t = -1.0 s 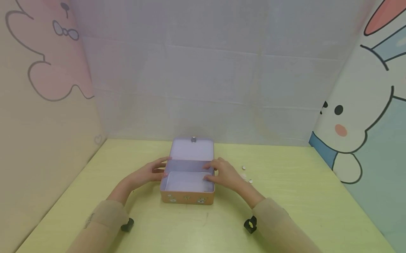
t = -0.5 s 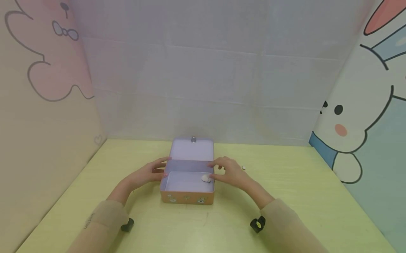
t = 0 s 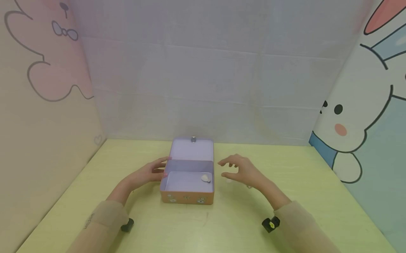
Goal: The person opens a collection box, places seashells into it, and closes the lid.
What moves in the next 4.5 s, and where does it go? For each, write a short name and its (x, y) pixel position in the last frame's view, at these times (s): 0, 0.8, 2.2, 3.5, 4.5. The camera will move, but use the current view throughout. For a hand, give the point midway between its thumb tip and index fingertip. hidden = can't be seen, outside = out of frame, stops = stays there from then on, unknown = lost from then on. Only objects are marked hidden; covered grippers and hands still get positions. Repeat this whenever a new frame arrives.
tiny dark-patterned seashell: (249, 187) (249, 187) (248, 185) (248, 185) (243, 177)
right hand: (220, 170) (245, 174) (248, 186) (247, 186) (241, 179)

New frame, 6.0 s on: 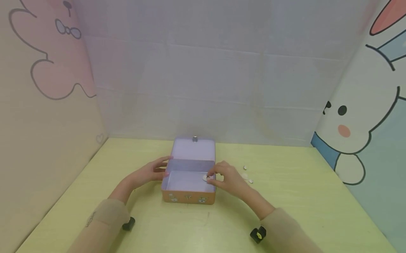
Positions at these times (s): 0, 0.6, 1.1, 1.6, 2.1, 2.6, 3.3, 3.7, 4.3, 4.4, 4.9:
right hand: (207, 179) (204, 176) (208, 175) (217, 172) (232, 169) (241, 171) (251, 178) (251, 181) stops

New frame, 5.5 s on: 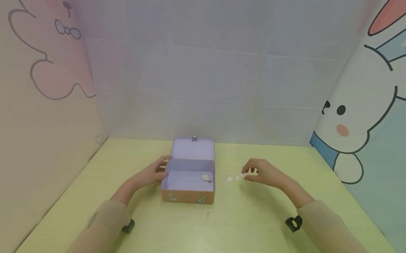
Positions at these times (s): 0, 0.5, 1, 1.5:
small white seashell with dark rim: (243, 175) (235, 173) (224, 171) (212, 173)
right hand: (242, 176) (234, 174) (223, 173) (211, 174)

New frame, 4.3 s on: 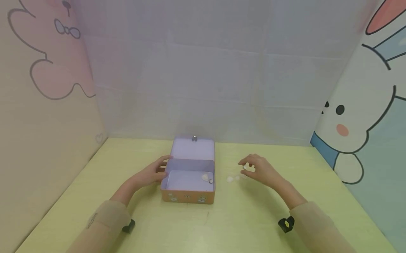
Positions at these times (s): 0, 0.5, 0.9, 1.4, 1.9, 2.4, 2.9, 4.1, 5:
cream ribbed seashell: (244, 178) (244, 178) (244, 178) (243, 176) (243, 176) (244, 175) (246, 174) (237, 170) (216, 170)
right hand: (240, 168) (241, 171) (243, 174) (242, 176) (243, 176) (244, 177) (246, 175) (236, 171) (216, 171)

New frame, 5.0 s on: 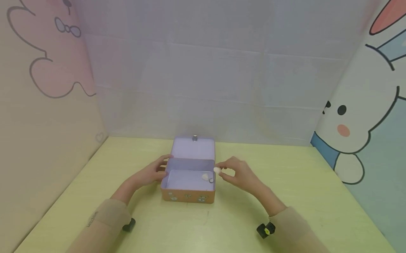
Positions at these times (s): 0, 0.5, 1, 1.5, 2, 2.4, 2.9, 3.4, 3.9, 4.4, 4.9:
cream ribbed seashell: (217, 170) (207, 172) (189, 186) stops
right hand: (217, 171) (207, 173) (205, 172) (208, 169) (218, 165) (226, 164) (229, 169) (228, 174) (228, 178) (228, 180) (231, 180)

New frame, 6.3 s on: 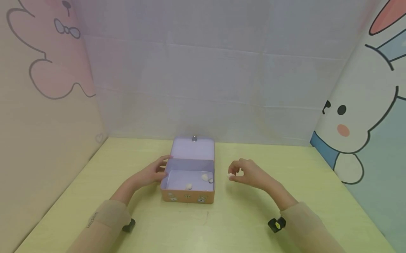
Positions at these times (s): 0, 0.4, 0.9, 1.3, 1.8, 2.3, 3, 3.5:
white fan-shaped seashell: (231, 176) (227, 175) (220, 175) (212, 175) (208, 175) (209, 188) stops
right hand: (228, 177) (225, 177) (218, 176) (212, 176) (206, 176) (206, 176) (219, 172) (233, 172)

